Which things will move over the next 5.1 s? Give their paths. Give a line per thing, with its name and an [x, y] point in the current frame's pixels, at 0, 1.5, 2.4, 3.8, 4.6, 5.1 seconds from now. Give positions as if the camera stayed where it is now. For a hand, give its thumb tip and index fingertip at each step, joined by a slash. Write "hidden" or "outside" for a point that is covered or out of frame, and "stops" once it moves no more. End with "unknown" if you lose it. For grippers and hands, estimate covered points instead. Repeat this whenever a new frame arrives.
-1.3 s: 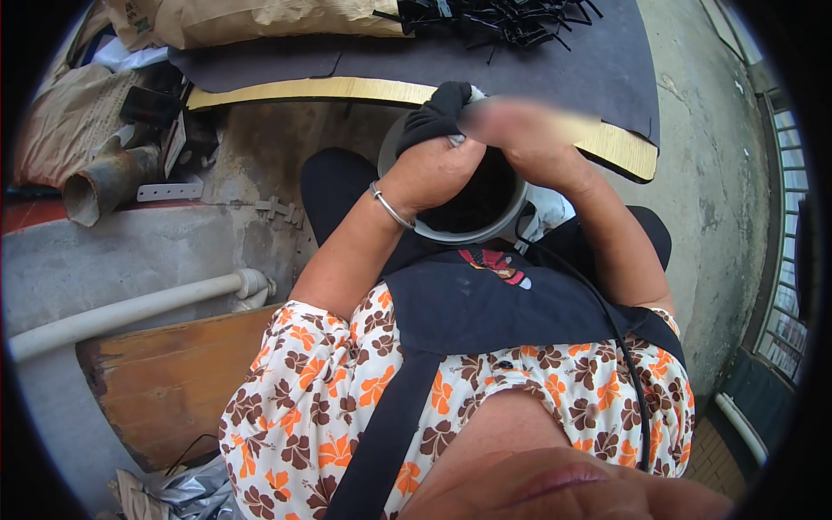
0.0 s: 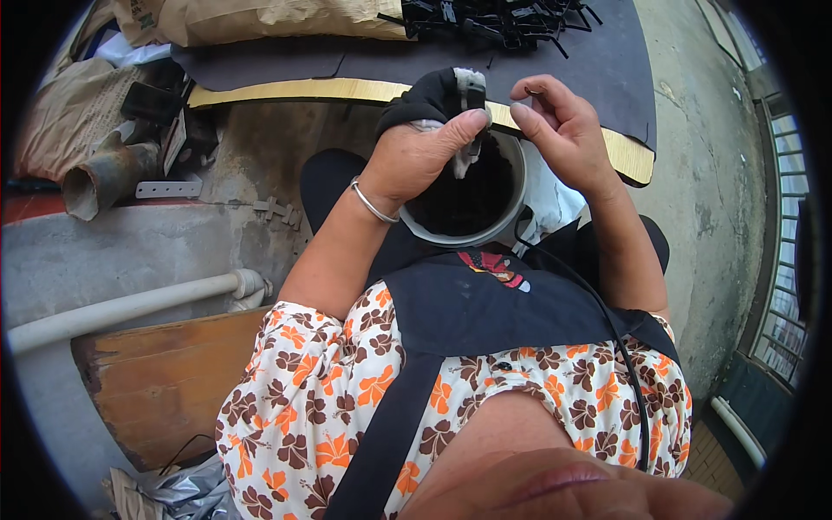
small metal trimming blade: [525, 101] [512, 122] [528, 87] hidden hidden hidden
black plastic buckle: hidden hidden hidden [479, 101] [465, 94] [474, 120]
left hand: [488, 127]/[490, 99] [476, 123]/[481, 96] [460, 145]/[448, 129] [483, 118]/[486, 90] [472, 105]/[469, 76] [483, 134]/[489, 112]
right hand: [512, 114]/[509, 102] [501, 130]/[501, 128] [514, 96]/[523, 98] [494, 99]/[502, 112] [487, 107]/[483, 108] [486, 120]/[496, 126]

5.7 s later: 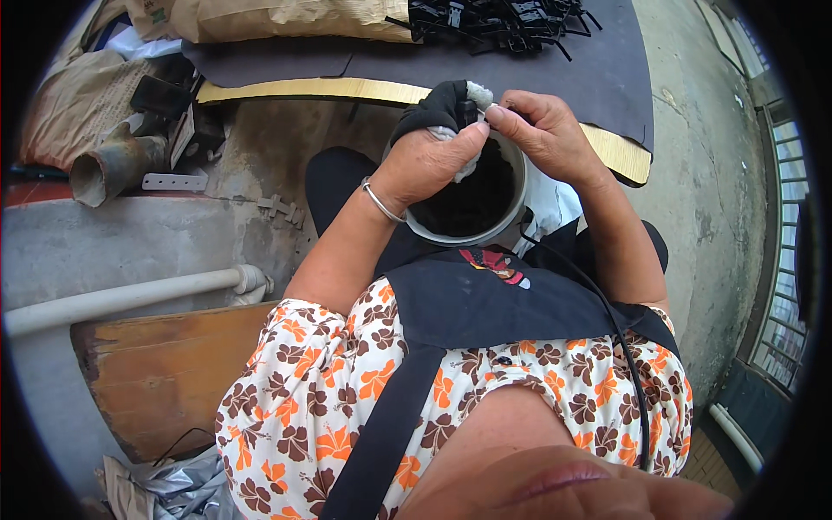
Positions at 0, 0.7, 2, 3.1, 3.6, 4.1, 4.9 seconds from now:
black plastic buckle: hidden hidden hidden hidden hidden [535, 145] [513, 128]
heap of black plastic buckles: [497, 21] [497, 21] [522, 16] [523, 36] [515, 31] [513, 39] [513, 39]
left hand: [480, 129]/[487, 111] [479, 129]/[491, 119] outside [491, 45]/[504, 32] [465, 51]/[472, 37] [520, 157]/[530, 120] [525, 145]/[532, 113]
right hand: [485, 116]/[499, 130] [486, 113]/[493, 133] [556, 58]/[564, 44] [604, 98]/[613, 101] [584, 74]/[598, 75] [543, 116]/[535, 111] [521, 120]/[533, 124]

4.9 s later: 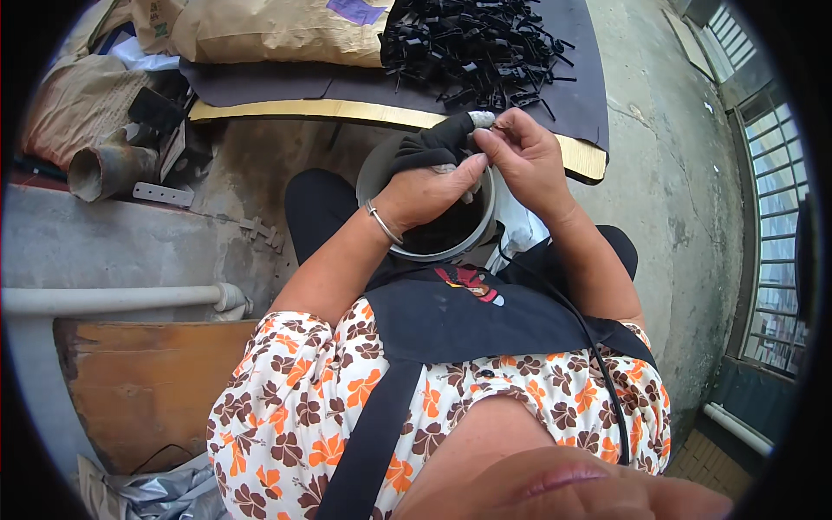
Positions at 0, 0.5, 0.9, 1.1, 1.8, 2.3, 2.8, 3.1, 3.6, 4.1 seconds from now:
small metal trimming blade: hidden hidden [482, 143] [471, 156] [478, 139] [483, 127] hidden hidden hidden [483, 138]
black plastic buckle: [473, 143] [464, 135] [457, 129] [435, 129] [453, 144] hidden hidden hidden hidden hidden
left hand: [484, 157]/[490, 129] [471, 147]/[477, 126] [466, 140]/[470, 124] [444, 139]/[453, 120] [465, 157]/[470, 149] [448, 178]/[445, 158] [462, 125]/[450, 93] [462, 132]/[465, 103] [471, 150]/[477, 131] [462, 141]/[464, 115]
right hand: [481, 136]/[492, 140] [474, 139]/[468, 153] [478, 147]/[473, 148] [475, 166]/[469, 160] [472, 148]/[477, 160] [470, 134]/[487, 138] [497, 111]/[499, 126] [471, 149]/[489, 154] [476, 140]/[481, 152] [477, 148]/[475, 153]

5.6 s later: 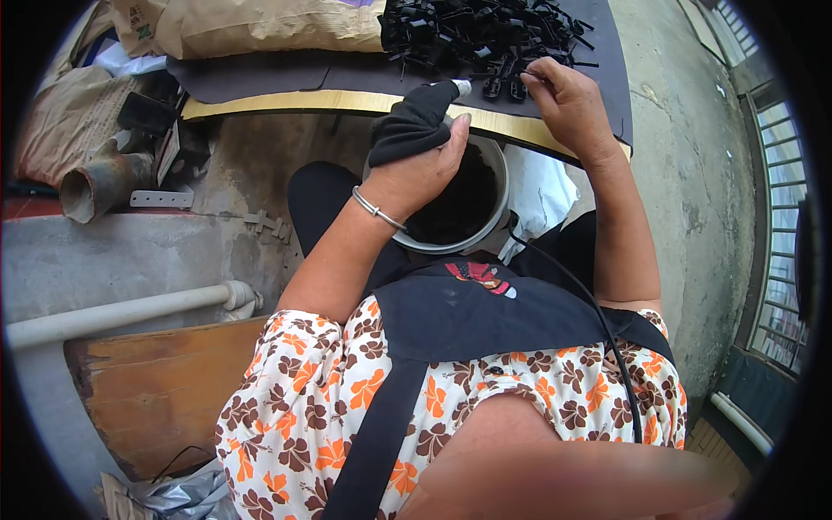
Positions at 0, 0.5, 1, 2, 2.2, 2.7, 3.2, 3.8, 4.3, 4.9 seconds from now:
small metal trimming blade: hidden [516, 149] [513, 143] [508, 131] [514, 121] hidden hidden hidden hidden [494, 128]
black plastic buckle: hidden [497, 120] [494, 119] [453, 108] [480, 127] hidden hidden hidden hidden hidden
black plastic buckle: hidden hidden hidden hidden hidden hidden hidden [503, 105] [485, 100] [462, 96]
left hand: [470, 120]/[459, 92] [500, 131]/[502, 108] [502, 137]/[506, 104] [463, 119]/[467, 97] [488, 146]/[503, 134] [491, 138]/[489, 144] [487, 138]/[480, 116] [503, 119]/[509, 107] [505, 133]/[507, 122] [474, 105]/[475, 76]
right hand: [530, 76]/[535, 69] [506, 142]/[507, 129] [504, 116]/[509, 125] [499, 142]/[497, 134] [496, 136]/[502, 126] [489, 129]/[495, 141] [535, 55]/[551, 47] [506, 129]/[513, 124] [512, 119]/[510, 133] [500, 136]/[496, 129]

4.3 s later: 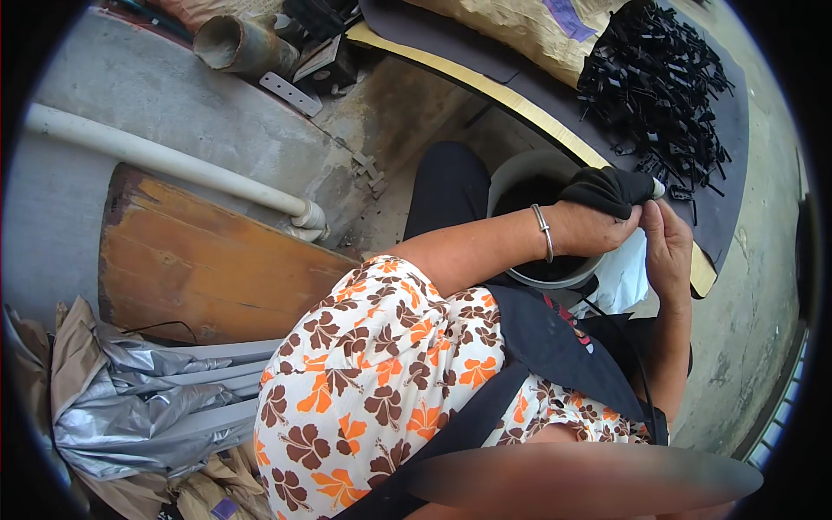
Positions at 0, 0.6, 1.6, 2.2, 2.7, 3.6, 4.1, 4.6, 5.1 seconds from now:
small metal trimming blade: hidden [627, 201] hidden [701, 219] [640, 225] [629, 211] [623, 205] hidden hidden
black plastic buckle: [635, 176] [621, 162] [615, 191] hidden hidden hidden hidden hidden hidden
black plastic buckle: [685, 196] [685, 196] [685, 196] [685, 196] [634, 180] [617, 166] [608, 159] [618, 191] hidden
left hand: [638, 210]/[642, 203] [628, 175]/[636, 152] [617, 210]/[625, 196] [628, 205]/[658, 184] [639, 193]/[640, 182] [621, 200]/[637, 184] [608, 172]/[619, 154] [618, 208]/[626, 202] [604, 215]/[610, 199]
right hand: [647, 202]/[638, 213] [628, 210]/[627, 202] [622, 200]/[620, 214] [697, 221]/[699, 230] [634, 233]/[646, 220] [630, 194]/[622, 209] [623, 214]/[622, 210] [626, 211]/[624, 224] [624, 202]/[631, 218]

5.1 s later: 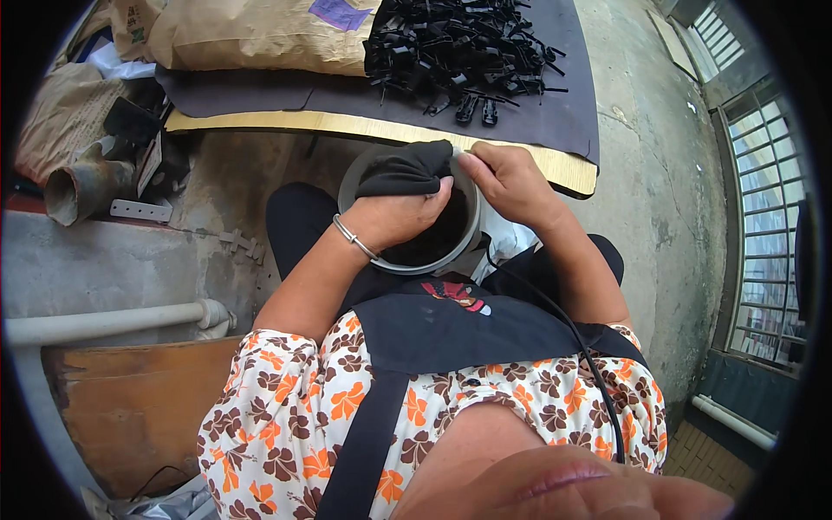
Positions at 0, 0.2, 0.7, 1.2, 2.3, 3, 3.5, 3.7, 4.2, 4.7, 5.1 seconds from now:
small metal trimming blade: hidden hidden [550, 146] [479, 186] hidden hidden hidden hidden [524, 109] [475, 145] hidden
black plastic buckle: [490, 112] [490, 112] [463, 121] [468, 142] [457, 143] [453, 152] [443, 161] hidden hidden hidden hidden
black plastic buckle: hidden hidden hidden hidden hidden [467, 114] [467, 114] [465, 123] [458, 144] [451, 165] hidden
left hand: [449, 183]/[449, 163] [449, 169]/[444, 147] [465, 134]/[467, 106] [469, 152]/[472, 128] [460, 157]/[462, 131] [460, 169]/[468, 156] [451, 173]/[451, 155] [442, 164]/[446, 148] [455, 136]/[464, 124] [450, 138]/[467, 138] [440, 241]/[443, 232]
right hand: [463, 159]/[480, 168] [484, 127]/[510, 128] [543, 147]/[549, 140] [471, 186]/[480, 167] [468, 150]/[465, 162] [466, 158]/[472, 164] [453, 160]/[461, 172] [458, 133]/[466, 116] [499, 112]/[505, 99] [465, 149]/[468, 150] [504, 199]/[506, 202]

